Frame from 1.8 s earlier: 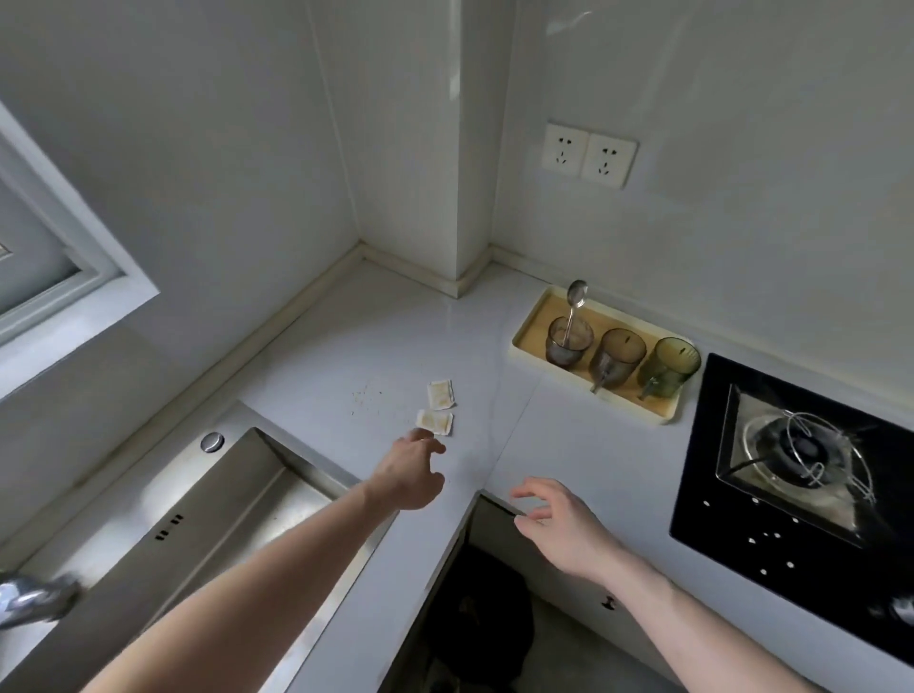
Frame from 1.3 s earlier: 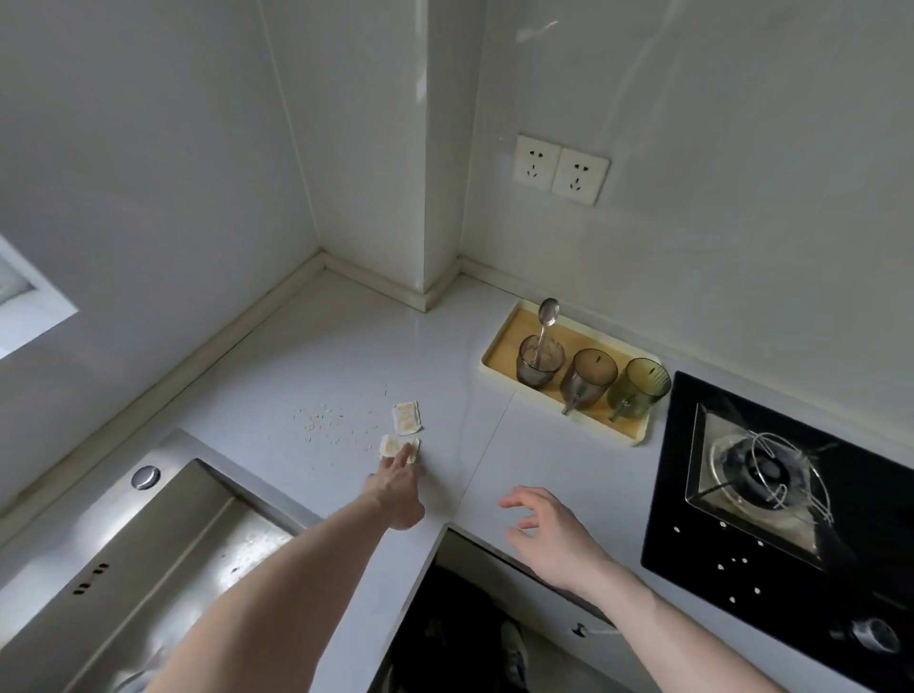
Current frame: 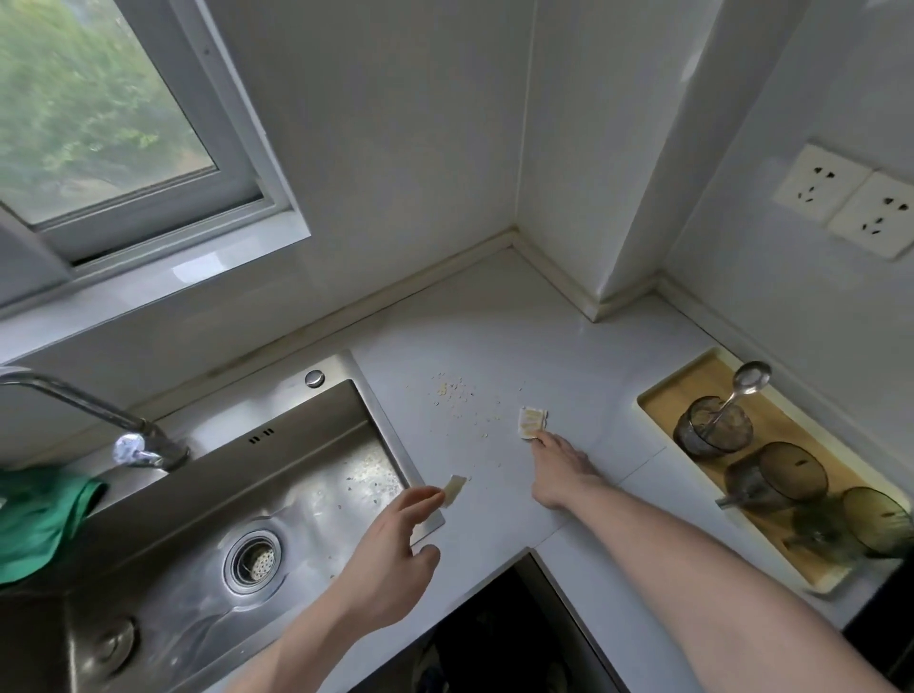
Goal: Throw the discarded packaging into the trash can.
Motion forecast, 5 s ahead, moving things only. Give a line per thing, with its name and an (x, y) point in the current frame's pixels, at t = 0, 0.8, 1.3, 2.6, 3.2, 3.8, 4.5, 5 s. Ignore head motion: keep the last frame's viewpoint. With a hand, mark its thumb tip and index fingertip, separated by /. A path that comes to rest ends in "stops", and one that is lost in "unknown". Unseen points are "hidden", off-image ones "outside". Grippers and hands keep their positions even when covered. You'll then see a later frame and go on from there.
small white sachet wrapper: (454, 489) (509, 600) (515, 660) hidden hidden hidden hidden hidden
small white sachet wrapper: (533, 423) (625, 628) outside outside hidden hidden hidden hidden
left hand: (423, 543)/(448, 490) (461, 645)/(503, 606) outside/(506, 662) (415, 683)/(457, 659) outside outside outside outside
right hand: (543, 480)/(533, 441) (588, 692)/(617, 650) outside outside outside outside unknown

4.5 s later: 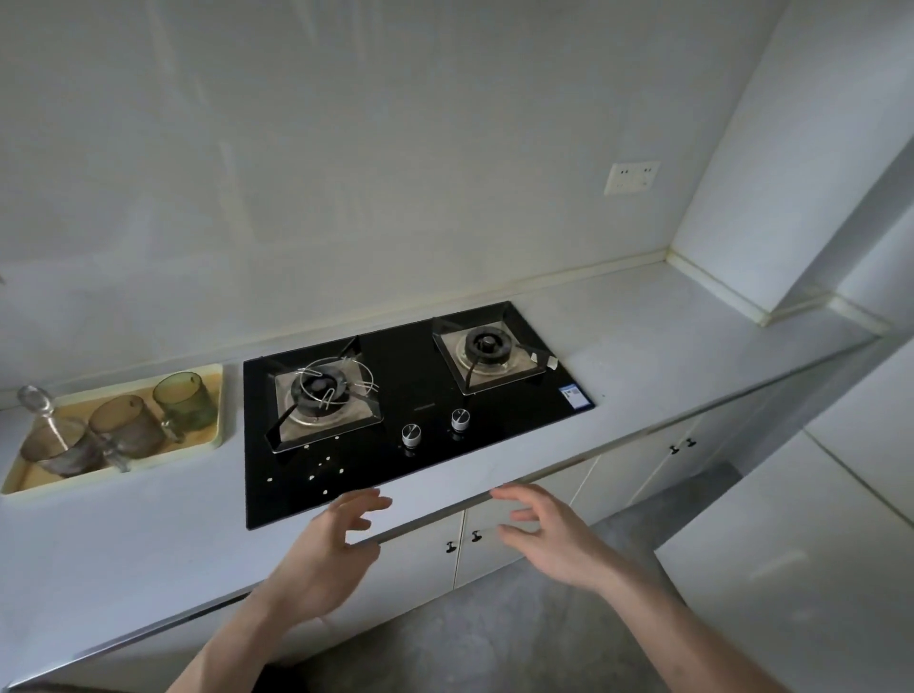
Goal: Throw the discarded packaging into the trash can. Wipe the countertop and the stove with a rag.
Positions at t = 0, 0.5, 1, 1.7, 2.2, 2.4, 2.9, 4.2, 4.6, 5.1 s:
white paper wrapper strip: (546, 360) (546, 360) (554, 364) (559, 348) (379, 500) (304, 601) outside hidden hidden hidden
left hand: (370, 537)/(393, 495) (350, 492)/(367, 454) (401, 461)/(403, 428) (387, 499)/(387, 465) (279, 679)/(279, 633) outside outside unknown
right hand: (499, 524)/(489, 489) (547, 425)/(545, 398) (568, 387)/(559, 372) (562, 372)/(563, 355) (400, 535)/(379, 508) (322, 631)/(301, 609) outside outside unknown

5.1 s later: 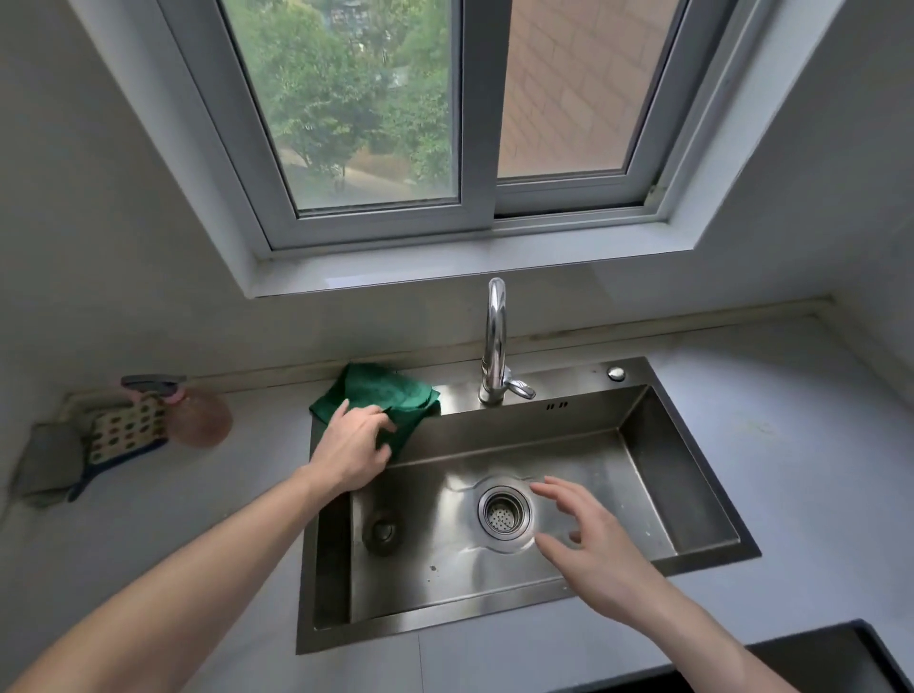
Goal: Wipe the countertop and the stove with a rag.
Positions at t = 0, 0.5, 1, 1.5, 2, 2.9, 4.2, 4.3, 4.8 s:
green rag: (377, 402) (495, 513) (797, 523) (880, 516) (879, 476) (792, 489) (774, 507) (783, 518) (813, 569)
left hand: (384, 445)/(392, 430) (539, 491)/(575, 395) (757, 452)/(752, 437) outside outside (751, 487)/(756, 498) (770, 531)/(777, 504) (758, 519)/(778, 502) (744, 604)/(773, 600)
right hand: (539, 534)/(528, 486) (575, 543)/(596, 458) (912, 500)/(908, 481) outside outside (890, 558)/(838, 521) (819, 542)/(813, 503) (784, 538)/(789, 492) (813, 610)/(819, 569)

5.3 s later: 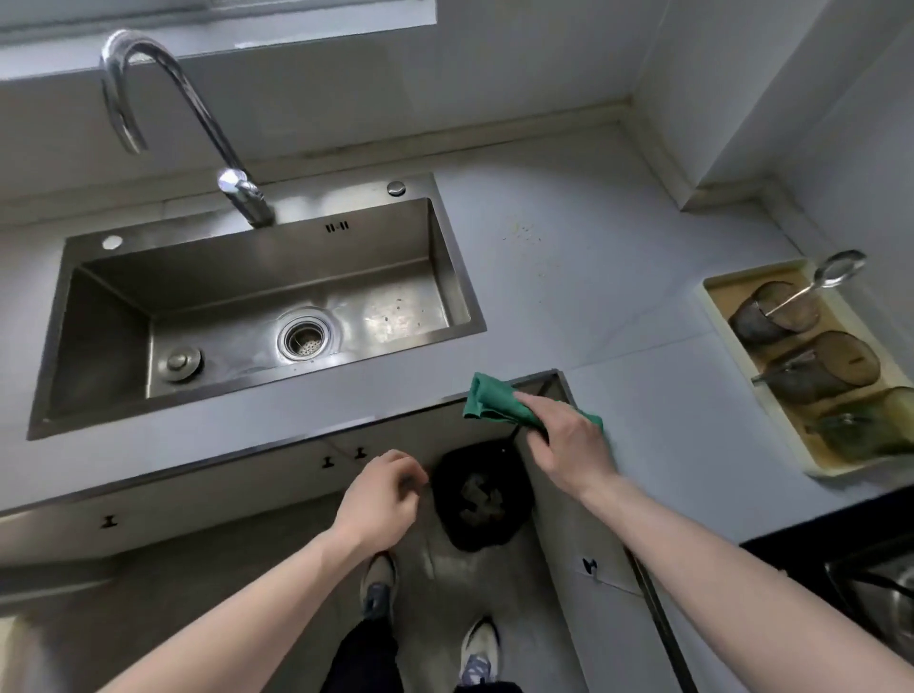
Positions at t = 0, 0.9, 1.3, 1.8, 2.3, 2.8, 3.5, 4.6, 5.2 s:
green rag: (514, 404) (494, 526) (498, 528) (412, 556) (368, 387) (405, 362) (218, 440) outside outside
trash can with black liner: (483, 494) (481, 498) (462, 523) (366, 620) (289, 600) (259, 566) (36, 669) outside outside
left hand: (407, 493)/(427, 483) (447, 520)/(430, 519) (431, 525)/(427, 520) (292, 639)/(294, 637) (202, 644)/(207, 644) (185, 634)/(192, 626) outside outside outside
right hand: (534, 434)/(519, 396) (513, 544)/(501, 524) (516, 556)/(502, 532) (475, 567)/(441, 535) (414, 378)/(380, 352) (382, 399)/(389, 362) (182, 474)/(203, 429) outside outside

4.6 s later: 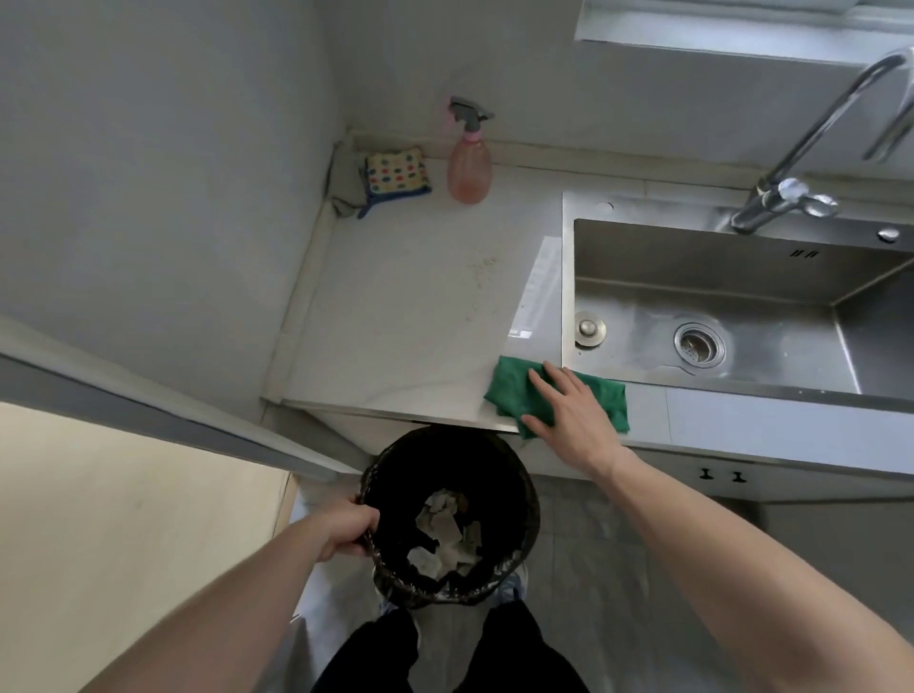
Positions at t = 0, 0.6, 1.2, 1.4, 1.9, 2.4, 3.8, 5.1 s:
green rag: (554, 397) (550, 370) (488, 427) (466, 414) (525, 271) (500, 321) (471, 348) (512, 266)
trash can with black liner: (448, 514) (425, 514) (424, 514) (423, 514) (424, 516) (426, 513) (424, 513) (417, 516)
left hand: (372, 530)/(381, 517) (343, 515)/(360, 499) (342, 512)/(356, 501) (340, 511)/(354, 502) (340, 511)/(353, 502) (346, 507)/(354, 502) (345, 506)/(361, 492) (337, 506)/(349, 494)
right hand: (523, 418)/(536, 370) (514, 367)/(528, 337) (470, 453)/(446, 416) (478, 437)/(453, 398) (532, 282)/(513, 259) (495, 338)/(467, 318) (436, 351)/(450, 326) (517, 285)/(521, 251)

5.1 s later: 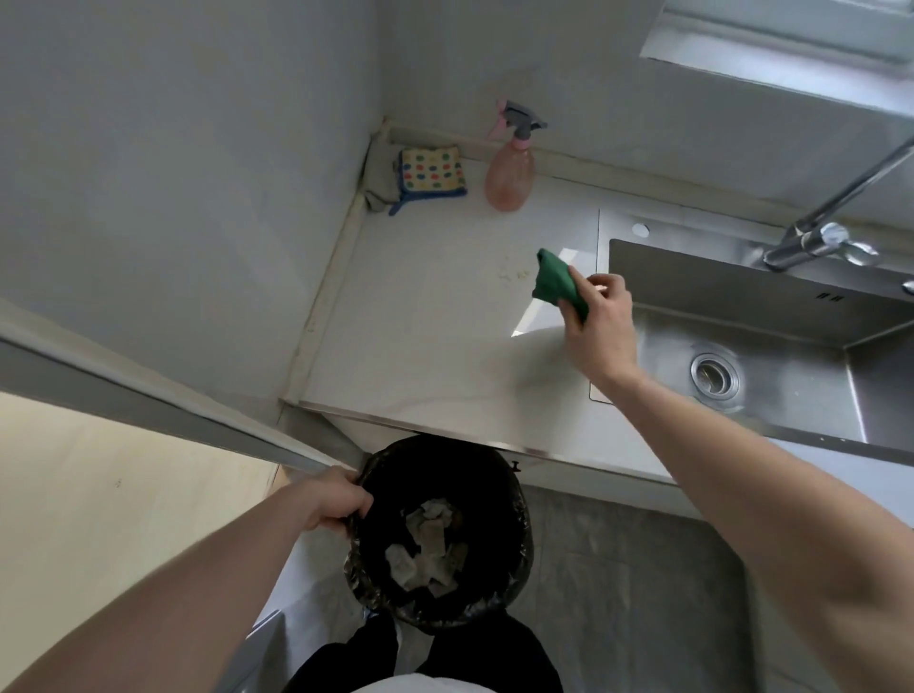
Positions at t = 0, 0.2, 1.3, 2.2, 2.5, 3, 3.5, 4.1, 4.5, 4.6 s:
green rag: (560, 284) (561, 252) (504, 364) (488, 299) (471, 240) (465, 252) (453, 377) (485, 349) (541, 349) (529, 359)
trash can with black liner: (440, 533) (438, 533) (439, 526) (431, 532) (427, 529) (426, 527) (425, 523) (431, 531) stops
left hand: (359, 519)/(369, 505) (363, 517)/(371, 506) (358, 506)/(370, 498) (349, 512)/(360, 502) (344, 504)/(350, 497) (340, 499)/(343, 491) (344, 500)/(348, 497) (346, 510)/(352, 504) (351, 512)/(364, 501) (349, 510)/(360, 502)
right hand: (564, 304)/(571, 269) (571, 267)/(571, 242) (489, 386)/(477, 367) (502, 296)/(489, 278) (487, 241)/(476, 232) (444, 264)/(438, 247) (439, 397)/(420, 379) (518, 366)/(500, 343) (532, 369)/(518, 344) (522, 376)/(506, 353)

